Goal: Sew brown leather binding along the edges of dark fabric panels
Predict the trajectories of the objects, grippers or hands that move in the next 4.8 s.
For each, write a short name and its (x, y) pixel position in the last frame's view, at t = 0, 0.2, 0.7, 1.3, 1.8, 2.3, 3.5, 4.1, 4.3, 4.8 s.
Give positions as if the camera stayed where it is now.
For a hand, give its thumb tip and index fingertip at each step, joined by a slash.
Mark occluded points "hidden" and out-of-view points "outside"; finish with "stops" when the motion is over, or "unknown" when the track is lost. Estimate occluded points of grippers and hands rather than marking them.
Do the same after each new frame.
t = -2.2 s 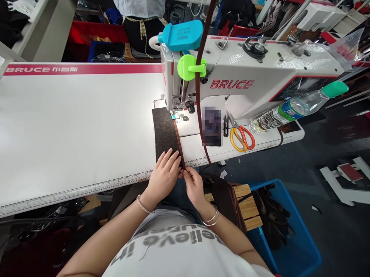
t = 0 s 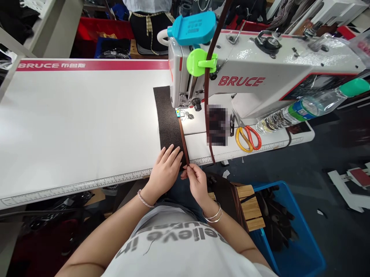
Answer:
dark brown fabric panel: (169, 126) (169, 125) (168, 123) (168, 122) (168, 122) (167, 120) stops

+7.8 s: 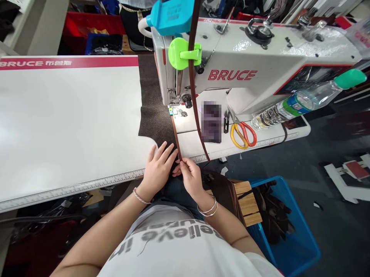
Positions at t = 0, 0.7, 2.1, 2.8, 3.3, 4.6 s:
brown leather binding strip: (179, 152) (179, 151) (178, 151) (179, 156) (179, 156) (183, 158)
right hand: (180, 161)/(176, 164) (180, 161)/(176, 164) (178, 164)/(174, 165) (208, 148)/(213, 139) (212, 153)/(214, 144) (186, 168)/(183, 175)

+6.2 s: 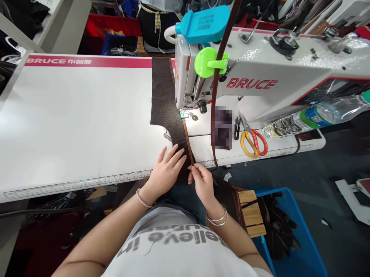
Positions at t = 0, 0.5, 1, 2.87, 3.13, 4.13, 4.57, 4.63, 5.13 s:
dark brown fabric panel: (169, 119) (173, 124) (176, 129) (174, 143) stops
brown leather binding strip: (191, 157) (190, 154) (190, 153) (197, 157) (198, 160) stops
left hand: (178, 166)/(186, 158) (169, 156)/(181, 153) (171, 150)/(182, 147) unknown
right hand: (192, 166)/(188, 170) (190, 163)/(186, 167) (191, 163)/(186, 166) (177, 121)/(183, 125) (177, 119)/(183, 124) unknown

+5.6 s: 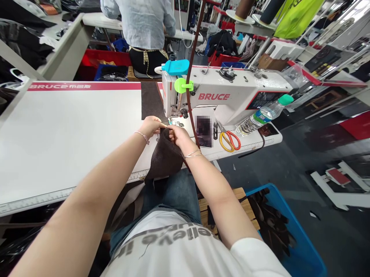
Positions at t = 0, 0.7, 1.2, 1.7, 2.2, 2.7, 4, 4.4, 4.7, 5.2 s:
dark brown fabric panel: (165, 147) (168, 147) (168, 148) (173, 151) (168, 150) (166, 147) (163, 151) stops
brown leather binding strip: (186, 159) (172, 129) (170, 129) (173, 129) (177, 133) (176, 143) (179, 146) (181, 148) (182, 149) (181, 138)
left hand: (168, 129)/(161, 123) (167, 128)/(163, 124) (166, 128)/(165, 123) (167, 128)/(169, 130) (172, 139)/(172, 129) (170, 140)/(173, 131) (171, 136)/(172, 136) stops
right hand: (166, 127)/(170, 128) (169, 127)/(172, 129) (169, 128)/(174, 126) (174, 129)/(174, 128) (177, 133)/(175, 135) (176, 147)/(174, 154) (181, 152)/(178, 158) (182, 152)/(179, 158) (182, 154)/(180, 160) (209, 142)/(212, 137)

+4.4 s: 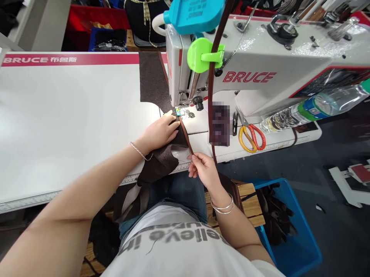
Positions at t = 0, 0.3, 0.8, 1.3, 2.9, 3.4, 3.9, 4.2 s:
dark brown fabric panel: (166, 148) (164, 149) (167, 149) (170, 142) (155, 160) (148, 162) (148, 160) (155, 157)
brown leather binding strip: (190, 148) (191, 149) (191, 135) stops
left hand: (178, 130)/(179, 128) (177, 129)/(178, 127) (175, 132)/(179, 128) (164, 148)/(169, 140) unknown
right hand: (191, 155)/(188, 160) (192, 157)/(188, 162) (228, 142)/(230, 134) (221, 153)/(221, 145) (168, 158)/(168, 145) stops

